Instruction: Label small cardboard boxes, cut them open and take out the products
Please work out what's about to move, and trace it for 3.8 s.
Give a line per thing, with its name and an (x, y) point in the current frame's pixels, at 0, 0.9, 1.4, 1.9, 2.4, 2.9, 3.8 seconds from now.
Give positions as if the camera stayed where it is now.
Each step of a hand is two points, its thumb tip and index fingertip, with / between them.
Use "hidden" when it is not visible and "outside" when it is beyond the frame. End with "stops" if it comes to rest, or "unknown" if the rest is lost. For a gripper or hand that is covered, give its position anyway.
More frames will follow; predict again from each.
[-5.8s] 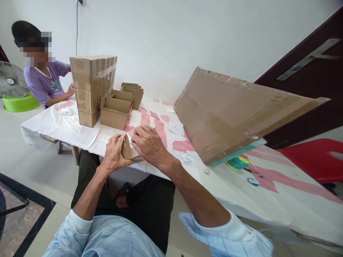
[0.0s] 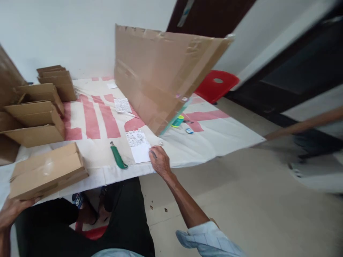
small cardboard box: hidden (67, 181) (71, 190) (73, 200) (73, 200) (74, 200) (71, 199)
green utility knife: (118, 156) (118, 159) (120, 152) (93, 177) (93, 182) (84, 185) (118, 140)
right hand: (151, 153)/(148, 152) (115, 168)/(118, 163) (122, 161)/(119, 156) (86, 191)/(92, 187) (85, 199)/(89, 193) (75, 203)/(82, 196) (123, 155)/(120, 149)

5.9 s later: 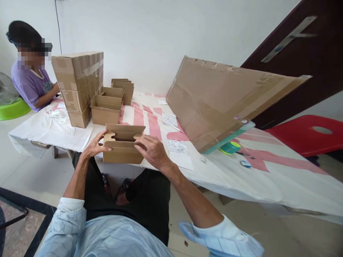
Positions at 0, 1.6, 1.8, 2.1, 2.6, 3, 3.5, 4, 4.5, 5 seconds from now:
left hand: (110, 149)/(108, 130) (109, 151)/(108, 132) (106, 147)/(106, 130) (112, 144)/(108, 130) (113, 143)/(110, 131) (111, 140)/(109, 130) (111, 140)/(109, 130) (112, 145)/(108, 129) (110, 151)/(105, 132) (110, 153)/(104, 134)
right hand: (136, 144)/(134, 145) (136, 158)/(133, 158) (136, 158)/(133, 157) (136, 158)/(133, 158) (136, 158)/(133, 159) (136, 158)/(133, 158) (136, 158)/(133, 158) (136, 158)/(134, 158) (138, 150)/(142, 143) (147, 146)/(146, 142)

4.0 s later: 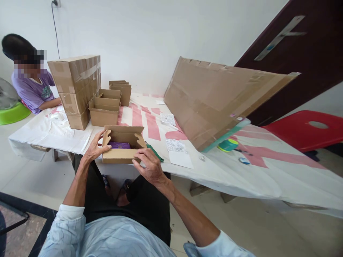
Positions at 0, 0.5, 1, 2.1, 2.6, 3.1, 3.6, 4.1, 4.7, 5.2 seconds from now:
small cardboard box: (123, 146) (124, 148) (124, 150) (121, 151) (123, 153) (124, 152) (126, 151) (127, 150) (125, 142) (126, 142)
purple tissue pack: (120, 146) (120, 146) (120, 146) (120, 146) (117, 152) (118, 152) (118, 152) (124, 142) (135, 124) (130, 121)
left hand: (111, 147)/(106, 130) (109, 152)/(104, 134) (109, 154)/(103, 135) (110, 154)/(104, 136) (110, 157)/(104, 138) (105, 162)/(103, 139) (112, 165)/(105, 138) (112, 161)/(105, 136) (113, 150)/(107, 126) (114, 133)/(108, 115)
right hand: (135, 158)/(133, 159) (137, 150)/(140, 143) (146, 146)/(145, 142) (122, 151)/(120, 149) (124, 156)/(124, 151) unknown

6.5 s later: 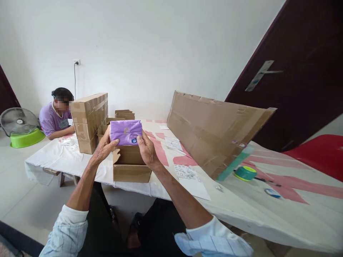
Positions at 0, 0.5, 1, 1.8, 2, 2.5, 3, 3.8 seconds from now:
purple tissue pack: (126, 132) (123, 138) (126, 122) (130, 116) (130, 123) (127, 130) (125, 132) (106, 129)
left hand: (119, 139)/(117, 123) (118, 142)/(117, 134) (119, 128)/(118, 117) (123, 120)/(122, 107) (122, 127)/(114, 109) (124, 131)/(115, 121) (120, 134)/(114, 133) (105, 136)/(98, 125)
right hand: (137, 135)/(133, 126) (131, 140)/(129, 134) (138, 123)/(132, 115) (145, 120)/(140, 106) (144, 120)/(140, 110) (141, 126)/(137, 119) (134, 130)/(132, 127) (145, 149)/(149, 144)

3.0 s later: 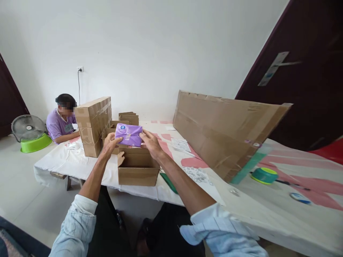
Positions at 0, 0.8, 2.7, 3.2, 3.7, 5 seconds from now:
small cardboard box: (138, 168) (138, 168) (149, 151) (147, 153) (146, 152) (132, 147)
purple tissue pack: (129, 135) (110, 132) hidden (124, 141) (125, 138) (125, 136)
left hand: (123, 137)/(118, 136) (109, 139)/(102, 128) unknown
right hand: (138, 132)/(136, 129) (151, 151)/(154, 146) (154, 152)/(152, 159) stops

